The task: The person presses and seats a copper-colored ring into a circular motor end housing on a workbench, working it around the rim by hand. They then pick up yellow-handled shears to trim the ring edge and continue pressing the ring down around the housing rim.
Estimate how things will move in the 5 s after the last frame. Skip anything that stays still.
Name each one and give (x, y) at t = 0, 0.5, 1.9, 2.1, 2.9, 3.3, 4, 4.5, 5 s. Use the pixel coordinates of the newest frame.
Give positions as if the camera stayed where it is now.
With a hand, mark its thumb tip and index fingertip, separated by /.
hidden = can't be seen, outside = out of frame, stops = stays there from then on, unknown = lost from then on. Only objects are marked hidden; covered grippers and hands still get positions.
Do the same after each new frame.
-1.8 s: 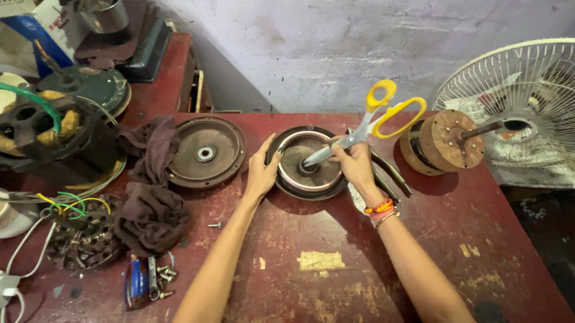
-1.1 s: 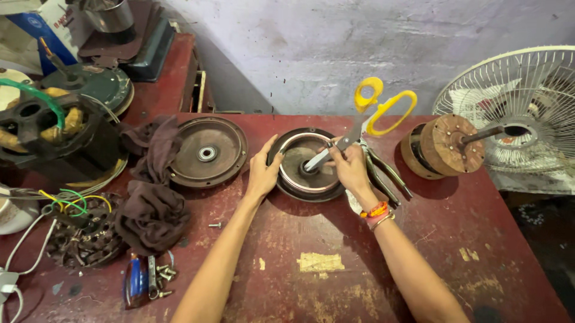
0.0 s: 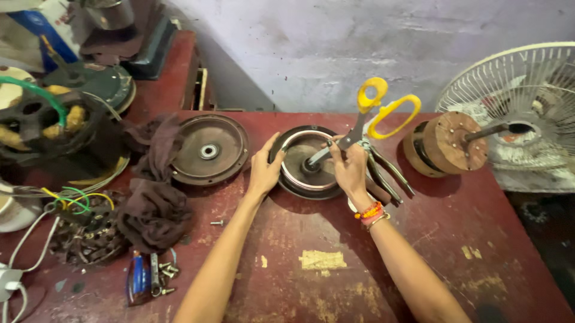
yellow-handled scissors: (361, 128) (363, 126) (361, 129) (359, 124) (356, 130) (346, 124) (360, 127) (328, 106) (286, 109)
left hand: (283, 151)/(278, 133) (283, 152)/(278, 134) (292, 175)/(297, 140) (290, 176)/(297, 142) (289, 175)/(295, 143) (290, 177)/(297, 145) (292, 179)/(296, 157) (292, 176)/(288, 165) (293, 176)/(288, 166)
right hand: (332, 143)/(330, 141) (334, 144)/(330, 145) (330, 143)/(327, 139) (329, 144)/(325, 140) (325, 145)/(323, 141) (324, 145)/(323, 143) (332, 144)/(329, 142) (316, 129)/(311, 131) (285, 132)/(295, 142)

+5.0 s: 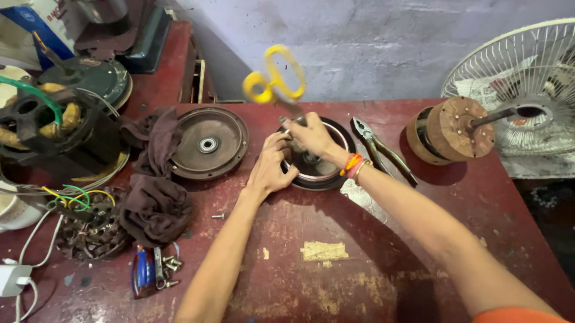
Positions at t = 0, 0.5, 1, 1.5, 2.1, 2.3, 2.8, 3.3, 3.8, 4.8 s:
yellow-handled scissors: (286, 99) (304, 90) (329, 90) (320, 92) (331, 93) (344, 95) (321, 86) (291, 87) (341, 73) (400, 149)
brown folded sandpaper strip: (381, 182) (381, 182) (381, 182) (381, 182) (381, 182) (381, 182) (381, 182) (381, 182) (381, 182) (367, 159)
left hand: (295, 167)/(290, 157) (295, 167)/(288, 160) (295, 166)/(289, 159) (293, 167)/(288, 160) (296, 167)/(290, 159) (295, 166)/(289, 158) (297, 166)/(290, 160) (294, 167)/(287, 159) (295, 166)/(289, 158) (283, 148)/(282, 123)
right hand: (286, 123)/(296, 133) (298, 111)/(308, 128) (310, 106)/(320, 123) (309, 104)/(319, 122) (317, 102)/(323, 121) (321, 101)/(328, 122) (309, 99)/(319, 114) (289, 105)/(299, 122) (344, 95)/(346, 104) (369, 163)/(365, 156)

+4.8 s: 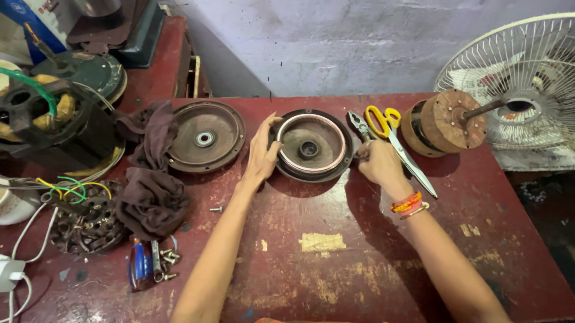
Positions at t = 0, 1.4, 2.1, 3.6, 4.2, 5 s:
brown folded sandpaper strip: (363, 153) (295, 133) (302, 137) (294, 138) (306, 131) (304, 131)
left hand: (279, 143)/(278, 119) (277, 139)/(280, 121) (299, 159)/(291, 120) (287, 157)/(286, 124) stops
right hand: (364, 158)/(360, 151) (301, 138)/(289, 134) (307, 135)/(301, 133) stops

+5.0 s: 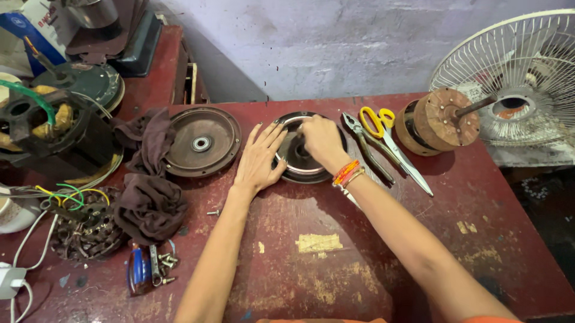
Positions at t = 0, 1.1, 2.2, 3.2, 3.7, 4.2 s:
brown folded sandpaper strip: (301, 134) (288, 141) (295, 134) (288, 141) (288, 139) (296, 134)

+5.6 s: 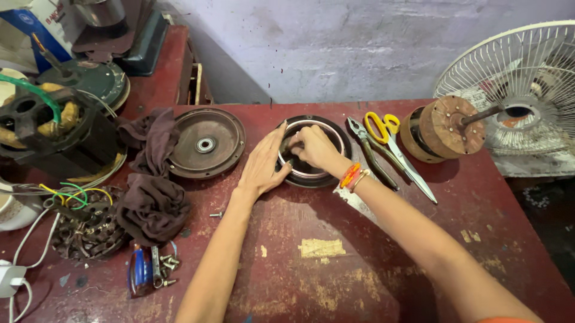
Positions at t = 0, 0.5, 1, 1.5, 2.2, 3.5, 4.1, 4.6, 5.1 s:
brown folded sandpaper strip: (291, 147) (290, 147) (294, 140) (300, 137) (335, 137) (347, 136) (345, 153) (353, 150) (348, 150)
left hand: (290, 165)/(282, 121) (290, 165)/(282, 122) (289, 165)/(282, 122) (290, 165)/(282, 122) (290, 157)/(271, 117) (283, 157)/(282, 136) (284, 156)/(278, 125) (284, 156)/(278, 127) (277, 147)/(271, 122)
right hand: (298, 146)/(293, 142) (298, 146)/(293, 143) (295, 145)/(290, 141) (300, 140)/(294, 136) (340, 143)/(331, 142) (352, 141)/(347, 131) (349, 152)/(347, 143) (356, 154)/(354, 144) (351, 156)/(349, 143)

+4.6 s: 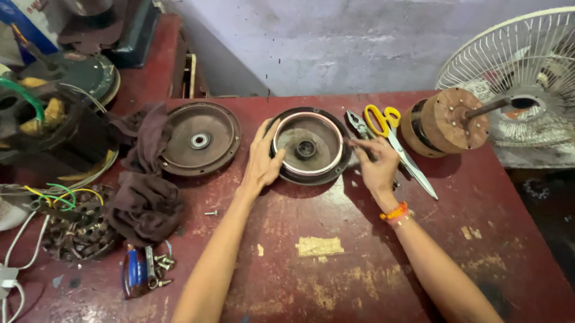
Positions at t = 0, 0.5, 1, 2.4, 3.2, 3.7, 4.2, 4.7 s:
black motor end housing with copper ring: (307, 145) (304, 143) (295, 137) stops
brown folded sandpaper strip: (352, 144) (347, 143) (336, 154) (332, 163) (341, 149) (339, 153) (333, 161) (328, 167)
left hand: (282, 150)/(276, 120) (275, 140)/(268, 115) (268, 137)/(259, 112) (265, 139)/(253, 112) (271, 140)/(258, 112) stops
right hand: (355, 148)/(354, 137) (351, 150)/(348, 136) (343, 153)/(334, 146) (341, 159)/(333, 150) (345, 154)/(335, 149) (344, 155)/(337, 147) (341, 156)/(332, 152) (339, 158)/(329, 155)

